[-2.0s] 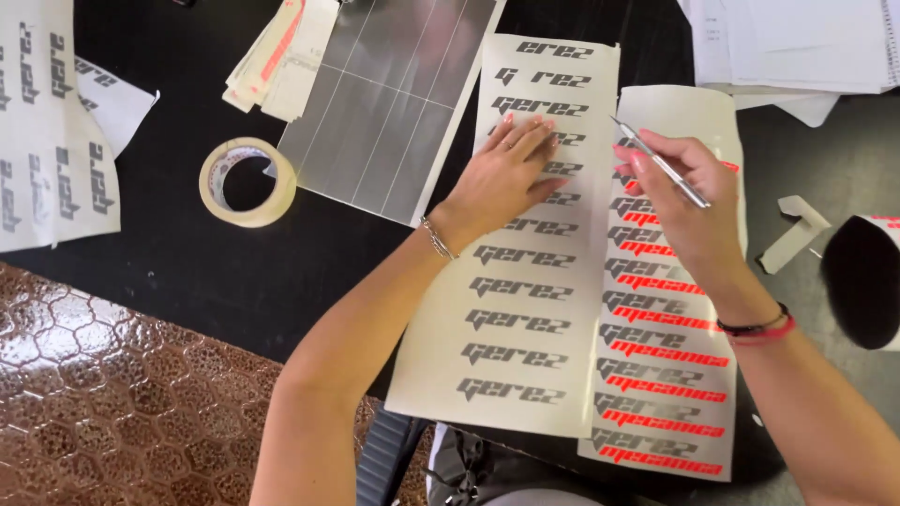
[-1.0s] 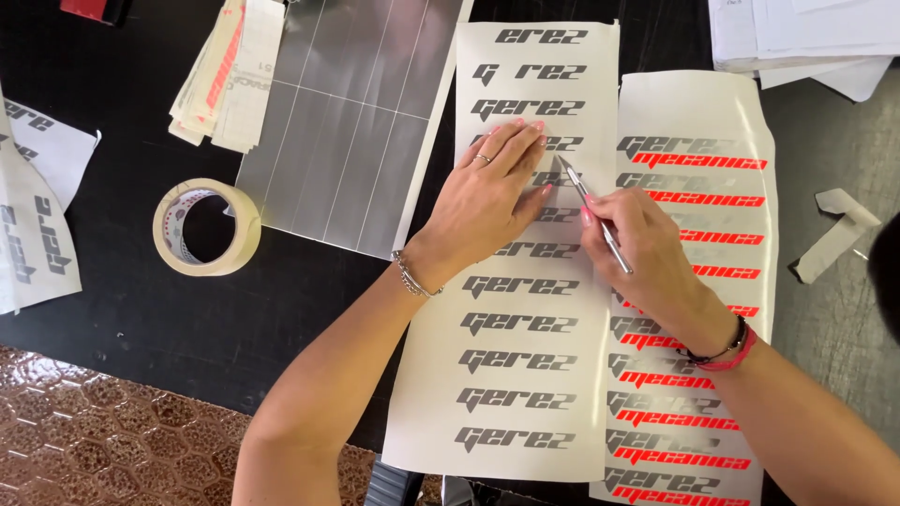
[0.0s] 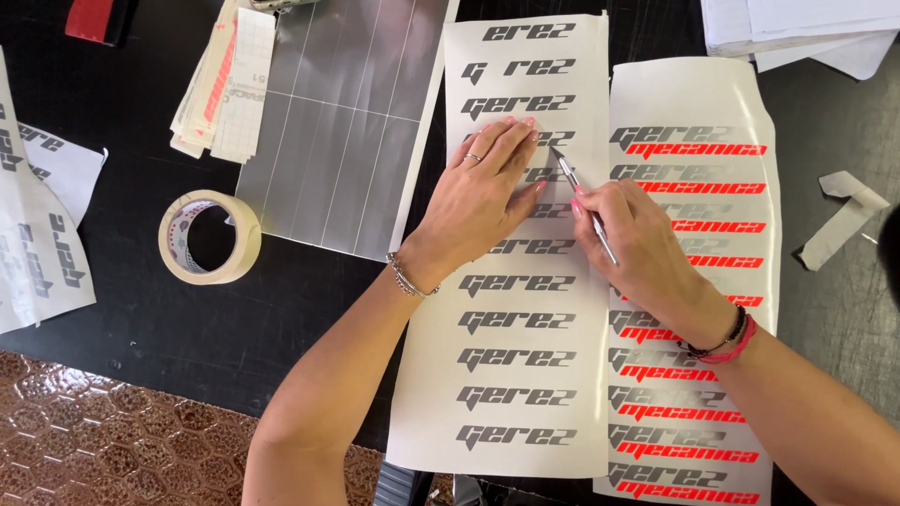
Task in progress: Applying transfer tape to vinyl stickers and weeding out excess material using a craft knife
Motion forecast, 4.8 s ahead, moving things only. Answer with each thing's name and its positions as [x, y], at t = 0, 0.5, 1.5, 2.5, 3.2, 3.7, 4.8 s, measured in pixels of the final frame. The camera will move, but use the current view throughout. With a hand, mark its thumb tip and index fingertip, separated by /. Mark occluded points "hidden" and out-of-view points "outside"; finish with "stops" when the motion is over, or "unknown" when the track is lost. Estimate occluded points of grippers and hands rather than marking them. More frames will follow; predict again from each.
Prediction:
silver craft knife: [586, 205] [585, 206] [588, 191] outside [771, 414] [758, 418] [795, 427]
sticker sheet with gray and red "gerez mecanica" lettering: [689, 278] [689, 278] [689, 278] [667, 275] [658, 275] stops
small gray vinyl letter z: [564, 138] [564, 137] [568, 110] outside [747, 317] [735, 321] hidden
left hand: [542, 185]/[536, 136] [540, 185]/[554, 141] [537, 185]/[536, 106] [605, 256]/[607, 192] [682, 372]/[721, 263] [678, 370]/[709, 247] [693, 325]/[712, 275]
right hand: [573, 209]/[581, 205] [572, 209]/[579, 205] [581, 203]/[583, 200] outside [767, 434]/[788, 418] [745, 437]/[757, 409] [781, 448]/[792, 435]

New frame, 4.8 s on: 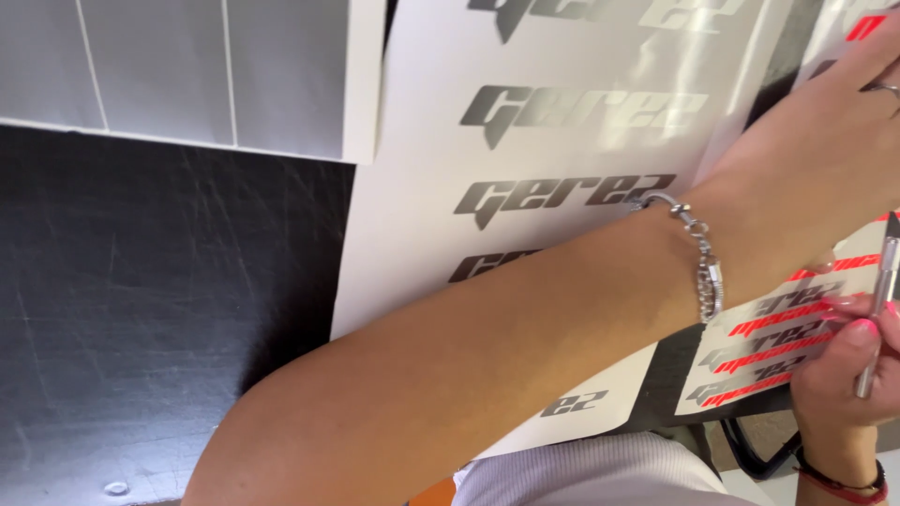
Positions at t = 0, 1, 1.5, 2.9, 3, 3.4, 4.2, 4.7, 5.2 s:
silver craft knife: [880, 302] [821, 303] [795, 305] [821, 288] [821, 289] [869, 360] [872, 369] outside outside
sticker sheet with gray and red "gerez mecanica" lettering: [844, 176] [844, 176] [844, 176] [844, 176] [844, 176] [844, 176] [839, 136] outside [854, 142]
small gray vinyl letter z: hidden [849, 195] [807, 198] [836, 183] [837, 186] [811, 190] stops
left hand: [836, 198]/[890, 123] [837, 262]/outside [840, 254]/outside outside outside [879, 245]/outside [876, 202]/outside [820, 197]/outside [806, 272]/outside
right hand: [865, 325]/[864, 306] [814, 323]/[826, 300] [789, 325]/[798, 305] [811, 306]/[831, 290] [816, 307]/[831, 290] [792, 376]/[834, 347] [800, 389]/[841, 375] outside outside

